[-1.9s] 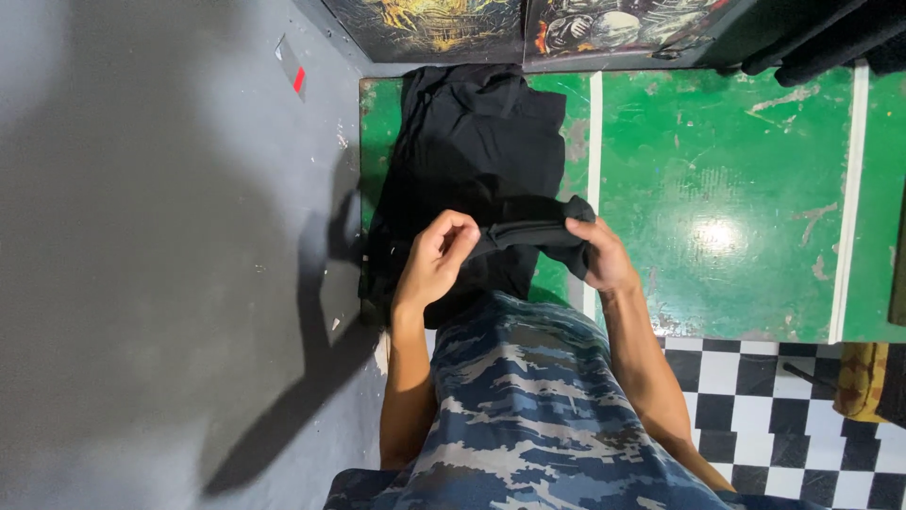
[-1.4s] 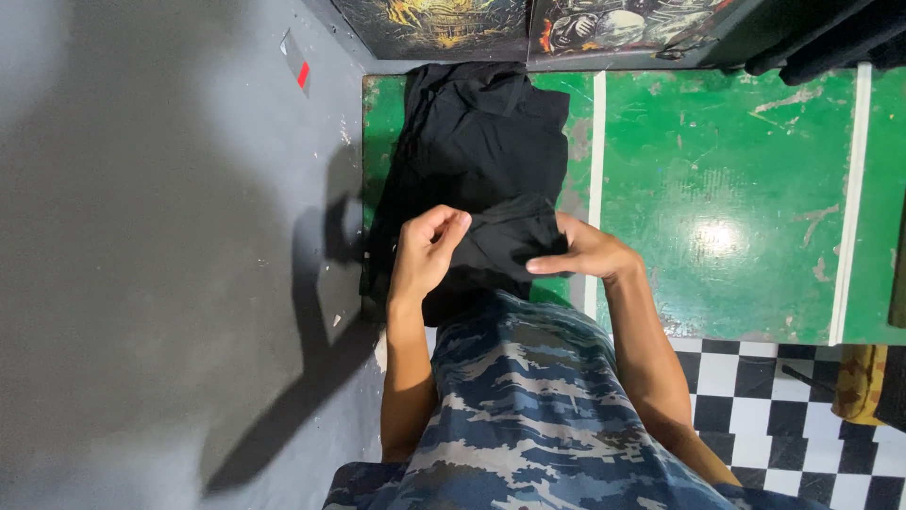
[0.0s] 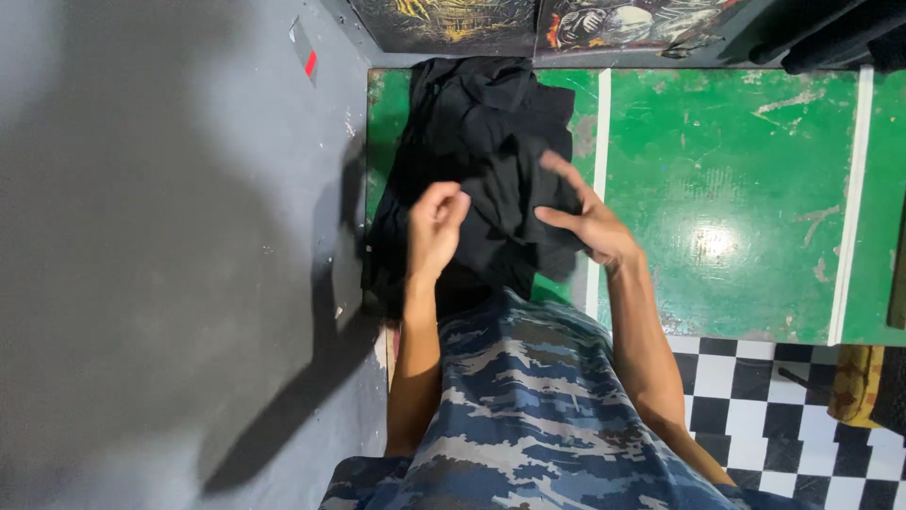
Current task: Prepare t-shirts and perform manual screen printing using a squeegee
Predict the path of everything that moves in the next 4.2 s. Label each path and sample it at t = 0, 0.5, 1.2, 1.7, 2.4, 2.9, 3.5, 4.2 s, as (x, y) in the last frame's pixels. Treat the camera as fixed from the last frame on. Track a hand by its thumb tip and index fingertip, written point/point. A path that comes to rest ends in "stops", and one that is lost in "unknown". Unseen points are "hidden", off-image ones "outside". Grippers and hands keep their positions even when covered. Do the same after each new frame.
black t-shirt: (507, 215) (489, 216) (511, 251) (506, 232) (501, 232) (508, 237) (490, 238) (507, 228)
left hand: (462, 199)/(461, 190) (495, 283)/(497, 281) (475, 242)/(496, 179) (493, 255)/(502, 207) (484, 243)/(488, 233) (509, 240)/(511, 195) (502, 215)/(504, 159) (501, 209)/(484, 176)
right hand: (542, 210)/(550, 156) (491, 196)/(489, 203) (538, 229)/(557, 243) (501, 238)/(498, 223) (500, 248)/(497, 241) (513, 230)/(507, 225) (531, 232)/(527, 228) (554, 214)/(532, 215)

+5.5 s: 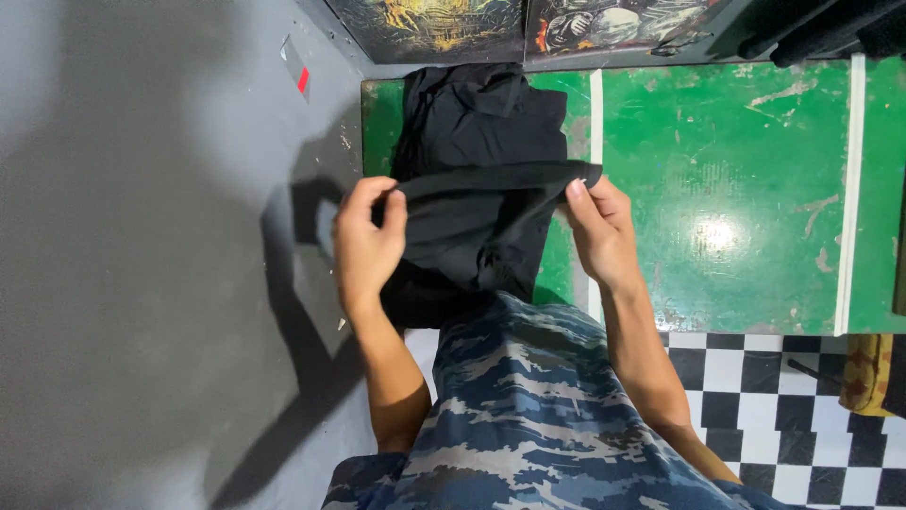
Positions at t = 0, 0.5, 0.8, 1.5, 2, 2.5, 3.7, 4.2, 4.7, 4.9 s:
black t-shirt: (474, 227) (499, 229) (491, 234) (457, 212) (488, 246) (489, 253) (495, 253) (474, 250) (496, 232) (496, 238)
left hand: (396, 193)/(394, 182) (529, 243)/(520, 221) (493, 194)/(492, 211) (388, 149)/(383, 131) (467, 205)/(467, 210) (498, 244)/(493, 233) (492, 240)/(488, 243) (607, 355)/(596, 341) (440, 198)/(434, 191) (461, 224)/(448, 230)
right hand: (575, 180)/(554, 172) (553, 199)/(540, 221) (511, 241)/(514, 215) (520, 242)/(517, 247) (525, 246)/(524, 249) (502, 235)/(500, 240) (529, 260)/(528, 257) (483, 226)/(501, 238) (560, 218)/(517, 261) (530, 226)/(528, 226)

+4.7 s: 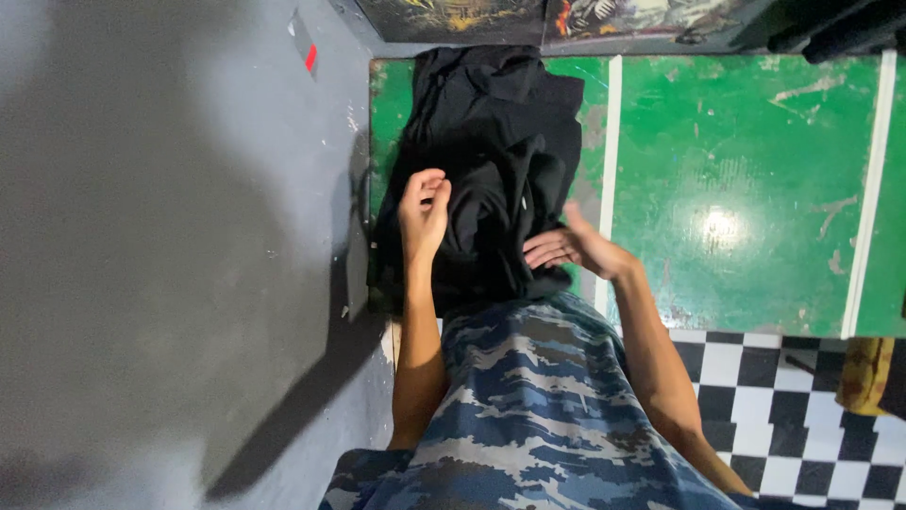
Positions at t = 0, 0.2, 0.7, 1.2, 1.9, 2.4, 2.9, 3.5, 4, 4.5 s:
black t-shirt: (503, 220) (502, 225) (512, 134) (496, 142) (488, 148) (493, 182) (505, 187) (513, 185) (496, 193) (499, 188)
left hand: (447, 183)/(441, 176) (467, 210)/(454, 216) (417, 198)/(408, 173) (453, 203)/(456, 178) (401, 185)/(414, 169) (447, 204)/(444, 186) (390, 188)/(456, 170) (445, 193)/(430, 151) (413, 183)/(418, 186) (405, 206)/(396, 233)
right hand: (569, 206)/(523, 250) (537, 214)/(536, 213) (649, 154)/(651, 153) (570, 154)/(562, 147) (558, 185)/(569, 176) (505, 207)/(505, 218) (574, 154)/(538, 150) (586, 171)/(581, 148) (592, 197)/(594, 214) (603, 221)/(605, 237)

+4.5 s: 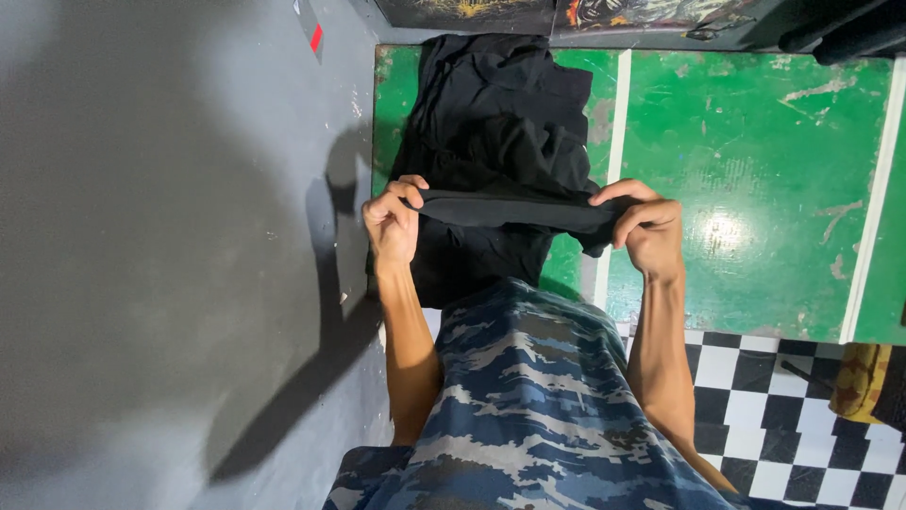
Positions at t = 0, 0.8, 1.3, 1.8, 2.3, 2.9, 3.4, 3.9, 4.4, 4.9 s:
black t-shirt: (512, 191) (527, 190) (541, 187) (512, 195) (524, 195) (527, 199) (514, 203) (523, 210) (534, 210) (557, 208)
left hand: (417, 203)/(405, 229) (494, 224)/(494, 204) (507, 263)/(496, 191) (495, 235)/(503, 218) (483, 213)/(481, 212) (492, 231)/(495, 225) (483, 242)/(482, 216) (437, 220)/(447, 215) (442, 208)/(437, 221) (577, 268)/(593, 273)
right hand: (614, 231)/(615, 247) (535, 211)/(545, 193) (616, 164)/(572, 157) (508, 230)/(518, 159) (582, 182)/(589, 189) (491, 237)/(486, 200) (523, 234)/(517, 196) (581, 260)/(575, 218) (578, 302)/(577, 294) (565, 318)/(613, 252)

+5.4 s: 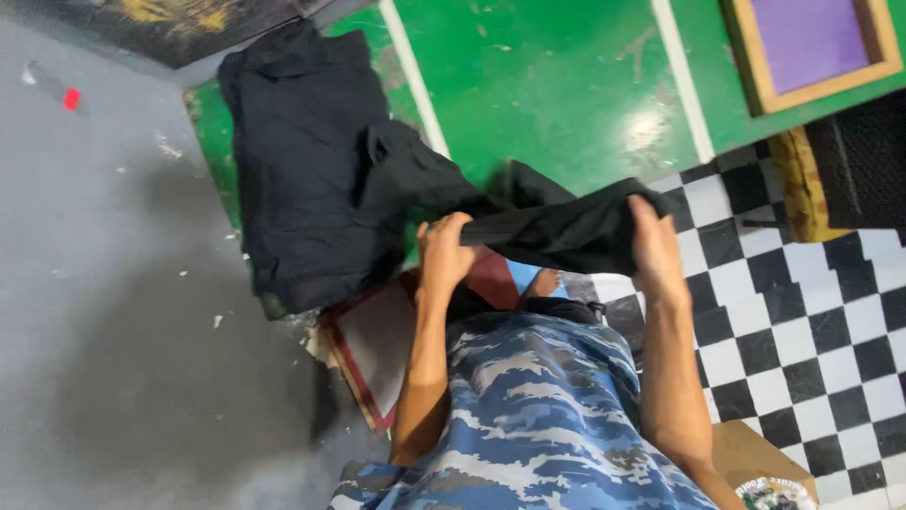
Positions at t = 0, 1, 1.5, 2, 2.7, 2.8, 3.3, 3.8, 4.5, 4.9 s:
black t-shirt: (517, 215) (577, 149) (577, 146) (569, 140) (585, 136) (581, 141) (605, 107) (662, 99) (628, 75) (616, 47)
left hand: (477, 245)/(473, 223) (468, 156)/(451, 147) (451, 150)/(427, 162) (450, 138)/(430, 159) (465, 110)/(464, 105) (507, 119)/(502, 104) (502, 122)/(502, 122) (530, 168)/(533, 174) (519, 46)/(505, 33) (536, 19)/(497, 5)
right hand: (629, 189)/(634, 198) (680, 109)/(699, 110) (683, 62)/(673, 66) (691, 66)/(692, 81) (689, 69)/(702, 93) (686, 81)/(698, 100) (766, 19)/(765, 20) unknown

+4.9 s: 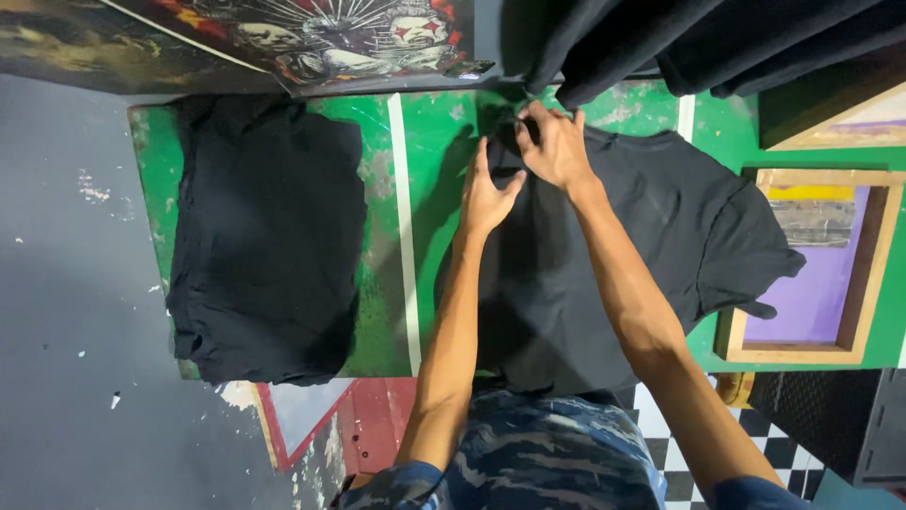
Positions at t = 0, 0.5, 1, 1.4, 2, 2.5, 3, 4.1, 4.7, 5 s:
black t-shirt: (595, 248) (588, 261) (549, 235) (543, 231) (547, 262) (539, 286) (518, 260) (519, 269) (507, 265) (511, 270)
left hand: (522, 174)/(484, 138) (481, 176)/(473, 175) (437, 168)/(428, 164) (446, 262)/(424, 258) (478, 359)/(471, 333) (452, 397)/(448, 355) (426, 338)/(414, 332) (422, 342)/(414, 340) (410, 346)/(404, 345) (412, 349)/(403, 346)
right hand: (520, 127)/(520, 118) (535, 148)/(537, 131) (545, 152)/(564, 114) (588, 286)/(635, 271) (632, 341)/(611, 342) (624, 371)/(631, 349) (586, 350)/(601, 337) (392, 195)/(413, 179) (390, 202)/(387, 171) (395, 208)/(395, 173)

